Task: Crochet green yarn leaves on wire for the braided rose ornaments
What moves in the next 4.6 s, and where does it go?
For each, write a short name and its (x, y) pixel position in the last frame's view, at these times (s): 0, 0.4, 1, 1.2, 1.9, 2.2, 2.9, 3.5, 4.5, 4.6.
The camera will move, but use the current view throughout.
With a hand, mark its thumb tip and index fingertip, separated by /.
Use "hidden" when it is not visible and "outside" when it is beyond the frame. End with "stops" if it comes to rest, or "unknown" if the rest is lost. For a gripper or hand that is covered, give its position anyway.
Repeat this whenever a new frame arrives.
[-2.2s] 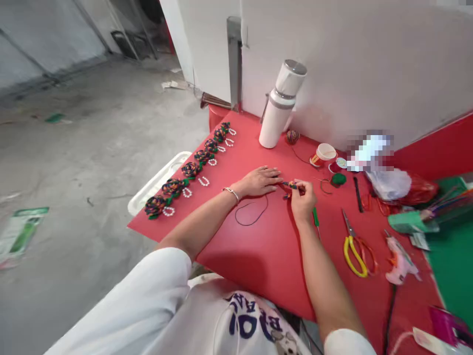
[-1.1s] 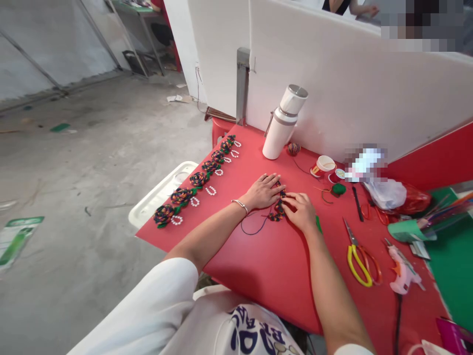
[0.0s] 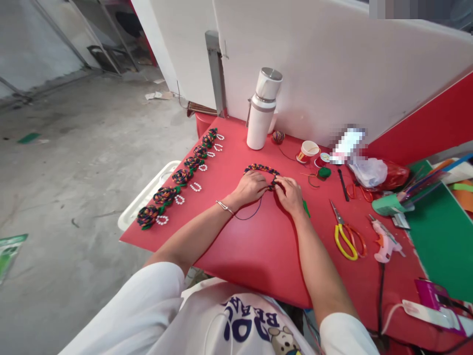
left hand: (269, 188)/(267, 189) (264, 180)/(269, 175) (268, 181)/(272, 179) (273, 184)/(279, 176) (274, 186)/(278, 180) (264, 177)/(272, 177) (260, 183)/(263, 184) (257, 194)/(259, 183) (258, 203)/(256, 185) (258, 202)/(256, 183)
right hand: (276, 186)/(274, 180) (281, 188)/(278, 178) (283, 186)/(280, 179) (286, 185)/(279, 174) (280, 183)/(279, 176) (277, 184)/(270, 174) (277, 187)/(270, 176) (265, 190)/(258, 186) stops

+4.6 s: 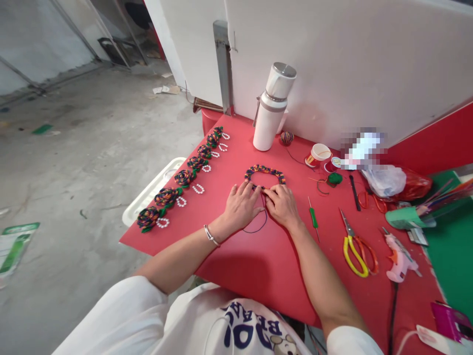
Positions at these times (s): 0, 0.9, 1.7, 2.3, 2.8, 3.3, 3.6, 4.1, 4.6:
multicolored crocheted strip: (265, 172) (264, 172) (264, 176) (270, 172) (269, 173) (271, 176) stops
left hand: (263, 208)/(262, 187) (269, 211)/(265, 191) (270, 215)/(265, 192) (270, 184)/(270, 169) (269, 185)/(267, 171) (267, 186)/(267, 172) (267, 186)/(267, 172) (262, 180)/(265, 179) (262, 187)/(263, 186)
right hand: (267, 197)/(261, 190) (272, 197)/(265, 196) (287, 154)/(274, 145) (272, 184)/(274, 171) (271, 182)/(274, 170) (278, 190)/(279, 177) (262, 211)/(260, 205) (273, 199)/(271, 193) (276, 189)/(273, 188)

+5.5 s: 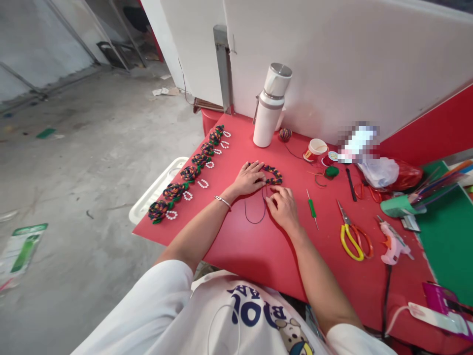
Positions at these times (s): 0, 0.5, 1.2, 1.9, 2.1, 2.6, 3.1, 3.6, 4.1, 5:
multicolored crocheted strip: (271, 174) (272, 173) (268, 176) (262, 171) (263, 170) (263, 169) (262, 169) (263, 172) stops
left hand: (265, 182)/(263, 181) (269, 185)/(267, 175) (260, 173)/(265, 172) (254, 190)/(262, 189) (257, 189)/(259, 191) (255, 194)/(261, 193) (261, 195)/(265, 189) (266, 193)/(264, 190) (266, 193)/(265, 191) (265, 197)/(267, 186)
right hand: (266, 197)/(268, 202) (265, 203)/(265, 200) (268, 217)/(259, 207) (270, 203)/(261, 192) (265, 197)/(259, 186) (269, 195)/(261, 187) (273, 196)/(264, 189) (272, 195)/(272, 198) (264, 201)/(265, 203) (276, 194)/(269, 191)

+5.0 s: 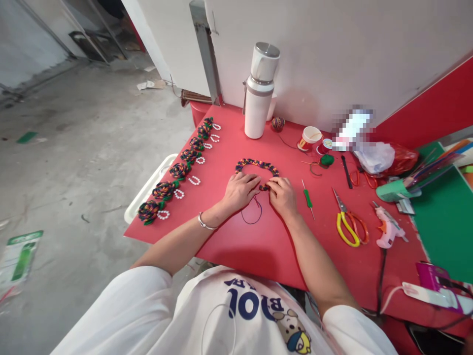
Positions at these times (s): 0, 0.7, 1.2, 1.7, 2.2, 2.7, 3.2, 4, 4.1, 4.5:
left hand: (260, 190)/(262, 179) (255, 193)/(263, 186) (254, 194)/(252, 187) (247, 184)/(251, 183) (244, 176)/(248, 178) (247, 183)/(251, 183) (255, 191)/(260, 183) (262, 210)/(260, 184) stops
right hand: (272, 186)/(264, 184) (267, 192)/(259, 185) (268, 189)/(261, 184) (256, 192)/(249, 187) (255, 192)/(248, 187) (252, 196)/(246, 191) (262, 189)/(257, 182) (248, 178)/(257, 163) (248, 176)/(257, 163) (251, 170)/(258, 157)

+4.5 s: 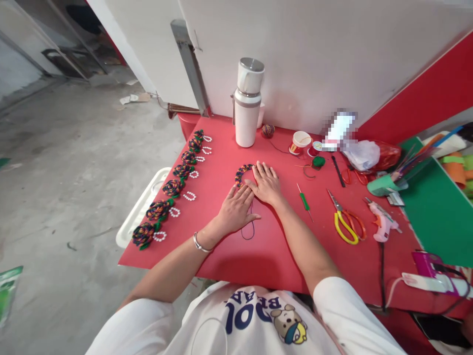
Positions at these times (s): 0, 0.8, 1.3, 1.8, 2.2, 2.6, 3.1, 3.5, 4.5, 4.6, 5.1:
multicolored crocheted strip: (243, 173) (255, 171) stops
green yarn ball: (318, 162) (321, 164) (325, 161) (351, 177) (306, 206) (273, 207) (265, 198) (246, 186) (318, 161) stops
left hand: (261, 217)/(256, 190) (255, 196)/(253, 183) (251, 191)/(253, 183) (283, 196)/(282, 194) (323, 213)/(314, 203) (280, 194)/(290, 198) (267, 188)/(276, 192) (250, 177)/(257, 179) (320, 255)/(317, 250) (304, 241)/(302, 238) (302, 233)/(296, 233)
right hand: (246, 179)/(252, 165) (318, 165)/(324, 163) (320, 160)/(336, 152) (365, 176)/(360, 158) (307, 221)/(314, 193) (326, 225)/(321, 227) (348, 253)/(342, 256) (381, 272)/(374, 272) (311, 245)/(303, 242) (316, 241)/(307, 239) (316, 235)/(311, 225)

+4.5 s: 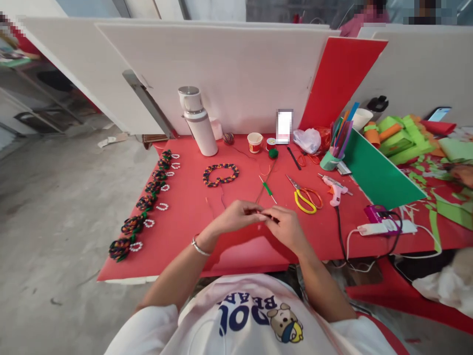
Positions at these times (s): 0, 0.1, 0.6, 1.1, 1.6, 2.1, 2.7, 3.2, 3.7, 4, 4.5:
left hand: (265, 220)/(266, 219) (255, 214)/(253, 212) (248, 206)/(246, 209) (240, 197)/(240, 199) (246, 206)/(249, 208) (243, 202)/(247, 206) (248, 204)/(250, 205) (244, 200)/(247, 199) (251, 206)/(252, 197) (248, 203)/(249, 205) (240, 199)/(240, 200)
right hand: (262, 216)/(257, 217) (265, 212)/(261, 213) (262, 206)/(260, 200) (250, 207)/(248, 204) (245, 210)/(243, 194) (253, 205)/(245, 202) (260, 197)/(257, 198) (259, 199)/(256, 201) (253, 200)/(251, 202) (253, 199)/(250, 198) (247, 209)/(247, 213)

